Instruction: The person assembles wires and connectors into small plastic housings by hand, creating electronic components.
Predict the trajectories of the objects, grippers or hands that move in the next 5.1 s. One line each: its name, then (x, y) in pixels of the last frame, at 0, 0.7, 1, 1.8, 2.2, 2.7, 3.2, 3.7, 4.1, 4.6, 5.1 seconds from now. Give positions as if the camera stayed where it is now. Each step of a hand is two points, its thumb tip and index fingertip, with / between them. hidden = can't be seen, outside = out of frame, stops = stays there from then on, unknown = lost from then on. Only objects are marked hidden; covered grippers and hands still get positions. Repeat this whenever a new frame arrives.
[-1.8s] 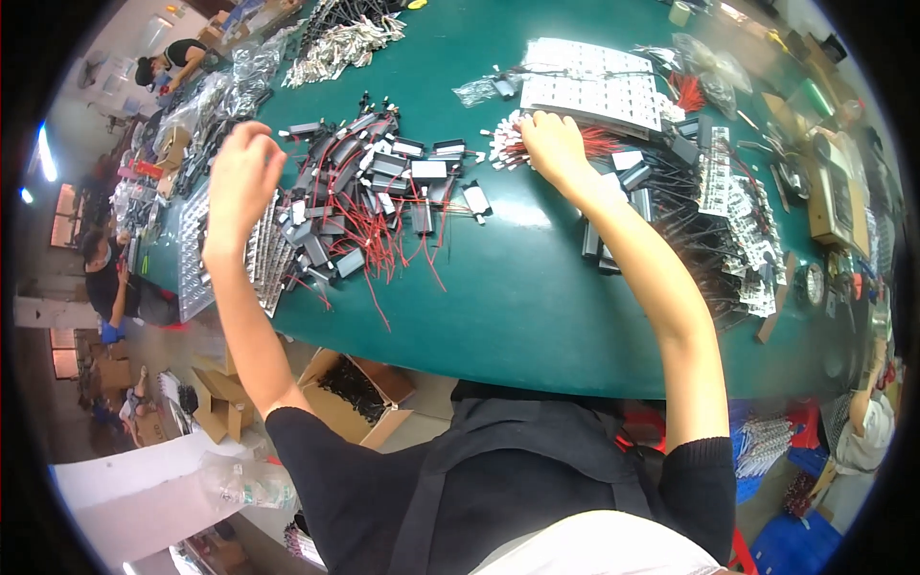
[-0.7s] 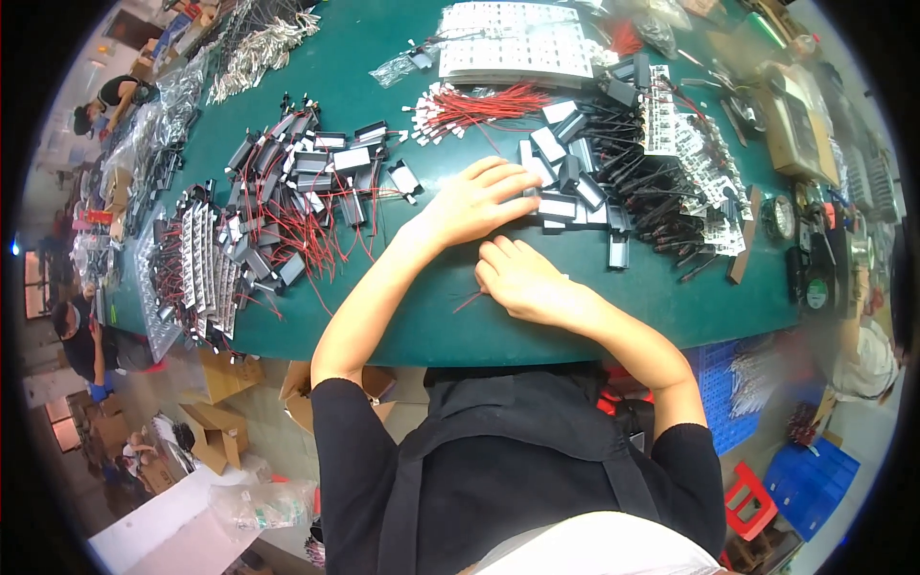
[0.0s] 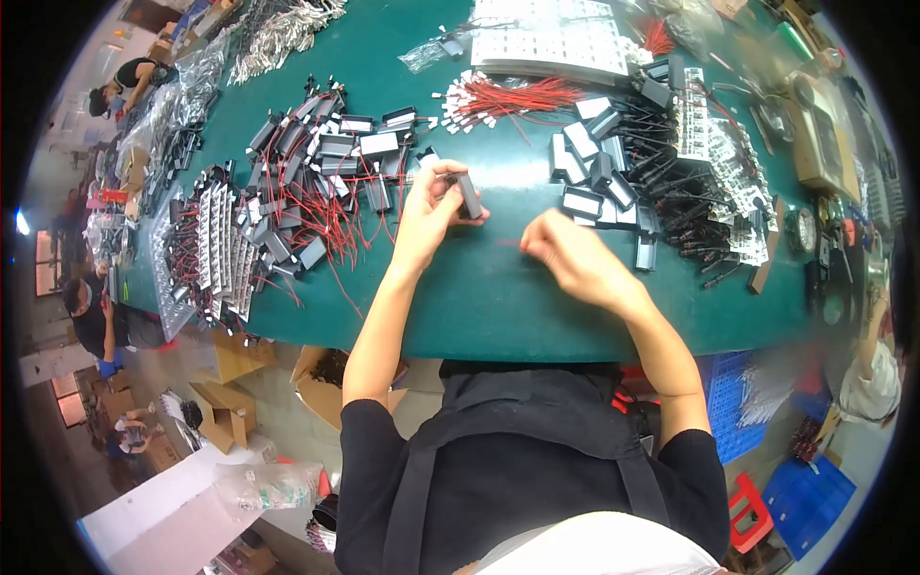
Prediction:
red wire with white connector: (515, 244) (521, 219) (523, 219) (520, 223) (509, 228) (520, 238) hidden hidden hidden hidden hidden
black plastic housing: (469, 196) (487, 209) (488, 209) (486, 207) (502, 211) (515, 219) (391, 192) hidden hidden hidden hidden
red wire with white connector: hidden hidden hidden hidden hidden hidden hidden hidden (524, 277) (528, 318) (554, 218)
black plastic housing: (581, 201) (581, 201) (581, 201) (581, 201) (581, 201) (581, 201) (581, 201) (581, 201) (581, 201) (544, 207) (506, 213)
left hand: (462, 183)/(467, 171) (484, 203)/(481, 187) (485, 203)/(482, 187) (484, 200)/(481, 186) (492, 198)/(495, 187) (508, 232)/(505, 207) (295, 134)/(282, 130) (267, 205)/(255, 208) (305, 214)/(289, 214) (565, 217)/(587, 188) (491, 233)/(496, 198)
right hand: (532, 247)/(534, 240) (536, 222)/(539, 220) (537, 223)/(539, 221) (535, 228)/(537, 223) (522, 236)/(525, 207) (521, 246)/(519, 204) (485, 184)/(484, 157) (498, 106)/(491, 96) (568, 283)/(562, 273) (541, 310)/(543, 296) (569, 237)/(564, 220)

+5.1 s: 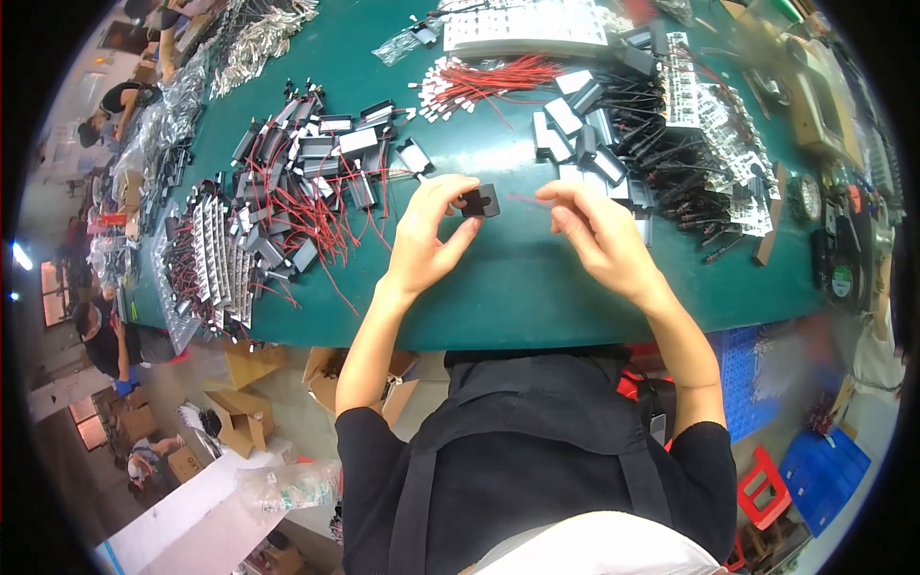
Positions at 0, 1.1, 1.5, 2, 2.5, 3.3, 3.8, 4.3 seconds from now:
red wire with white connector: (535, 201) (506, 227) (500, 229) (507, 228) (504, 234) (511, 241) (424, 202) hidden
black plastic housing: (480, 201) (479, 228) (474, 220) (481, 227) (486, 226) (510, 230) (465, 212) (415, 195)
left hand: (474, 221)/(475, 185) (466, 220)/(475, 211) (459, 211)/(469, 204) (468, 216)/(479, 213) (473, 213)/(482, 211) (501, 249)/(490, 229) (389, 213)/(377, 210) (286, 160)/(278, 166)
right hand: (552, 219)/(546, 202) (516, 225)/(522, 218) (516, 235)/(518, 230) (518, 229)/(524, 220) (510, 237)/(510, 206) (507, 253)/(512, 205) (454, 220)/(439, 166) (457, 206)/(447, 170)

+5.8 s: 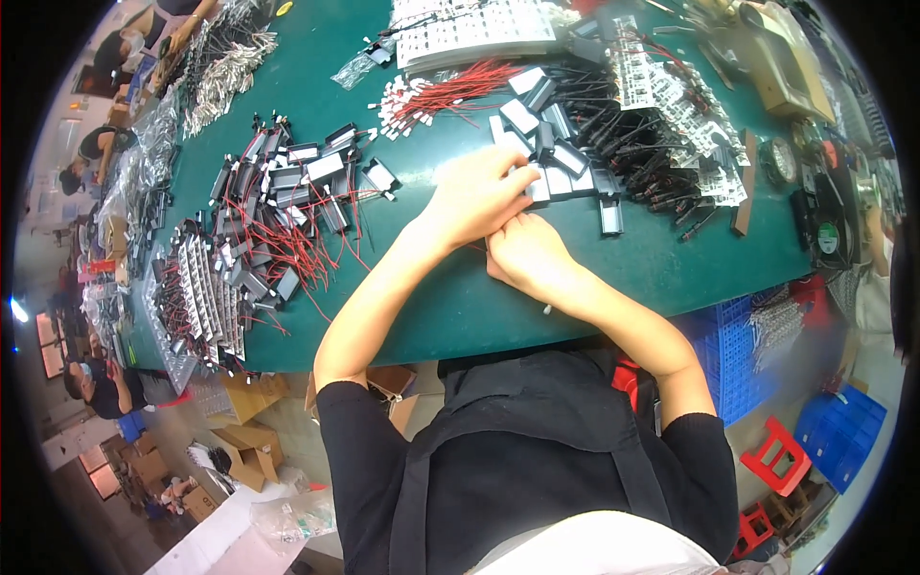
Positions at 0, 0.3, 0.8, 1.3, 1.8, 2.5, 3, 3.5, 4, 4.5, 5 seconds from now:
red wire with white connector: (479, 247) (485, 241) (500, 226) (497, 237) (483, 258) (496, 264) (368, 197) hidden hidden hidden hidden
black plastic housing: (536, 187) (509, 197) (456, 219) (449, 238) (462, 246) (486, 255) (458, 193) hidden hidden hidden hidden
red wire with white connector: hidden hidden hidden hidden hidden hidden hidden hidden (491, 224) (477, 236) (494, 210)
left hand: (526, 197)/(536, 176) (504, 209)/(529, 189) (446, 238)/(424, 188) (435, 256)/(426, 210) (459, 268)/(450, 225) (486, 274)/(478, 267) (301, 190)/(291, 199) (194, 202)/(187, 210) (290, 253)/(281, 260) (398, 201)/(382, 189) (460, 153)/(460, 128)
right hand: (491, 246)/(501, 240) (531, 279)/(532, 267) (519, 230)/(518, 221) (513, 240)/(519, 235) (508, 250)/(499, 234) (491, 281)/(480, 238) (441, 207)/(451, 176) (403, 101)/(399, 94) (532, 267)/(518, 260) (488, 235)/(495, 227) (506, 221)/(500, 216)

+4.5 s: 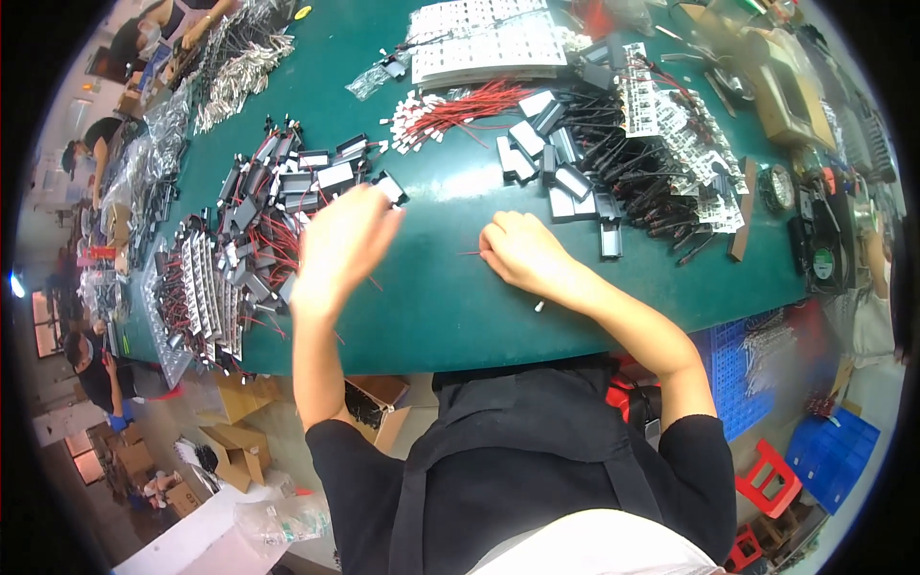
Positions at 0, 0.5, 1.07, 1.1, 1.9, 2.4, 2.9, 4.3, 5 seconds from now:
red wire with white connector: (474, 254) (492, 229) (493, 201) (492, 203) (482, 237) (473, 231) hidden hidden hidden
black plastic housing: hidden (467, 181) (458, 215) (454, 214) (455, 230) (456, 222) (465, 227) hidden hidden
left hand: (399, 216)/(384, 204) (461, 172)/(462, 147) (458, 215)/(464, 189) (453, 212)/(461, 190) (453, 226)/(462, 203) (453, 220)/(465, 196) (458, 226)/(453, 206) (250, 235)/(245, 240) (293, 265)/(278, 275)
right hand: (486, 253)/(492, 246) (504, 240)/(497, 236) (509, 203)/(510, 194) (507, 206)/(510, 198) (500, 239)/(499, 232) (491, 235)/(490, 226) (487, 250)/(476, 208) (434, 120)/(428, 113) (491, 246)/(504, 215)

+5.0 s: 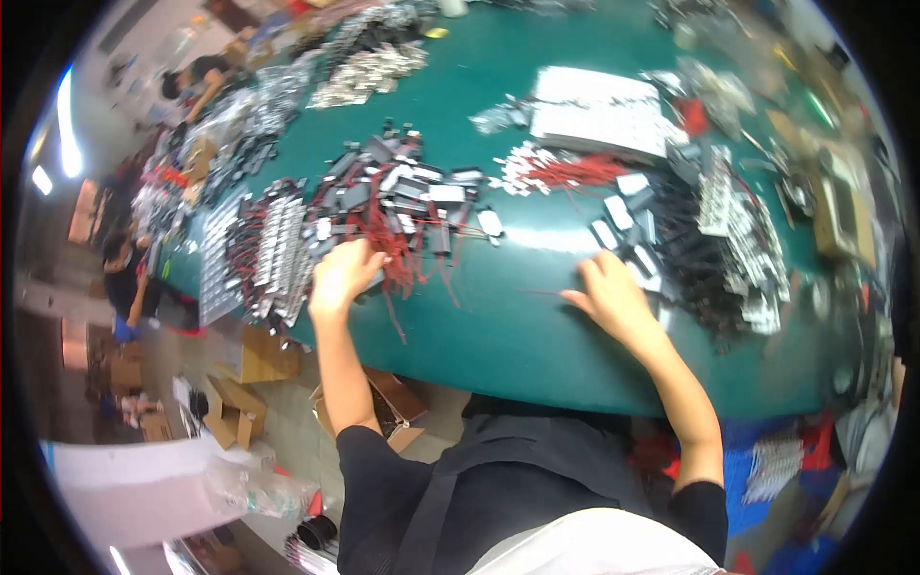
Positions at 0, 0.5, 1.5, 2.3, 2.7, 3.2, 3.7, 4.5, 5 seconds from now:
red wire with white connector: (546, 293) (540, 329) (580, 265) (559, 288) (578, 288) (486, 144) hidden hidden hidden
black plastic housing: (605, 234) (607, 235) (550, 255) (564, 274) (576, 271) hidden hidden hidden hidden
red wire with white connector: hidden hidden hidden hidden hidden hidden hidden (555, 270) (587, 309)
black plastic housing: (618, 211) (618, 211) (618, 211) (618, 211) (618, 211) (618, 211) (618, 211) (618, 211) (589, 236)
left hand: (384, 256)/(365, 260) (589, 240)/(604, 225) (535, 234)/(545, 241) (557, 251)/(570, 260) (566, 276)/(562, 248) (469, 138)/(455, 137) (431, 175)/(421, 174) (540, 214)/(539, 205) (584, 246)/(591, 224)
right hand: (568, 298)/(587, 274) (564, 324)/(568, 316) (597, 274)/(598, 269) (575, 296)/(581, 247) (574, 298)/(577, 256) (576, 253)/(583, 227) (601, 210)/(600, 202) (579, 300)/(567, 290) (620, 336)/(619, 322)

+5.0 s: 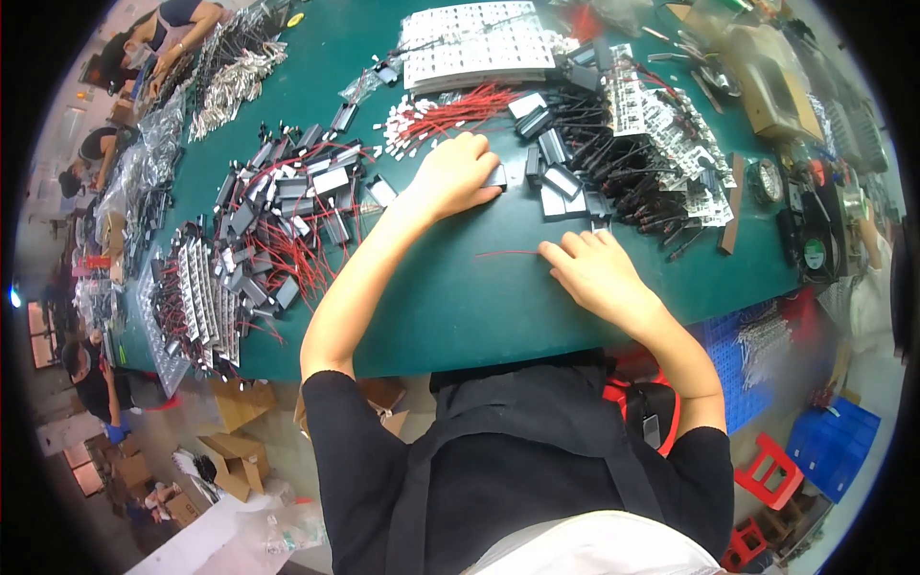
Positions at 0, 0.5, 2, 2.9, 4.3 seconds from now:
red wire with white connector: (515, 253) (488, 263) (470, 242) hidden hidden
black plastic housing: (493, 177) (432, 233) (428, 237) (444, 242) hidden
left hand: (494, 188)/(494, 163) (440, 247)/(427, 215) (426, 252)/(413, 214) (469, 263)/(461, 252) (268, 271)/(244, 263)
right hand: (559, 271)/(552, 257) (506, 249)/(504, 244) (486, 245)/(487, 239) (483, 268)/(479, 250) (507, 213)/(517, 207)

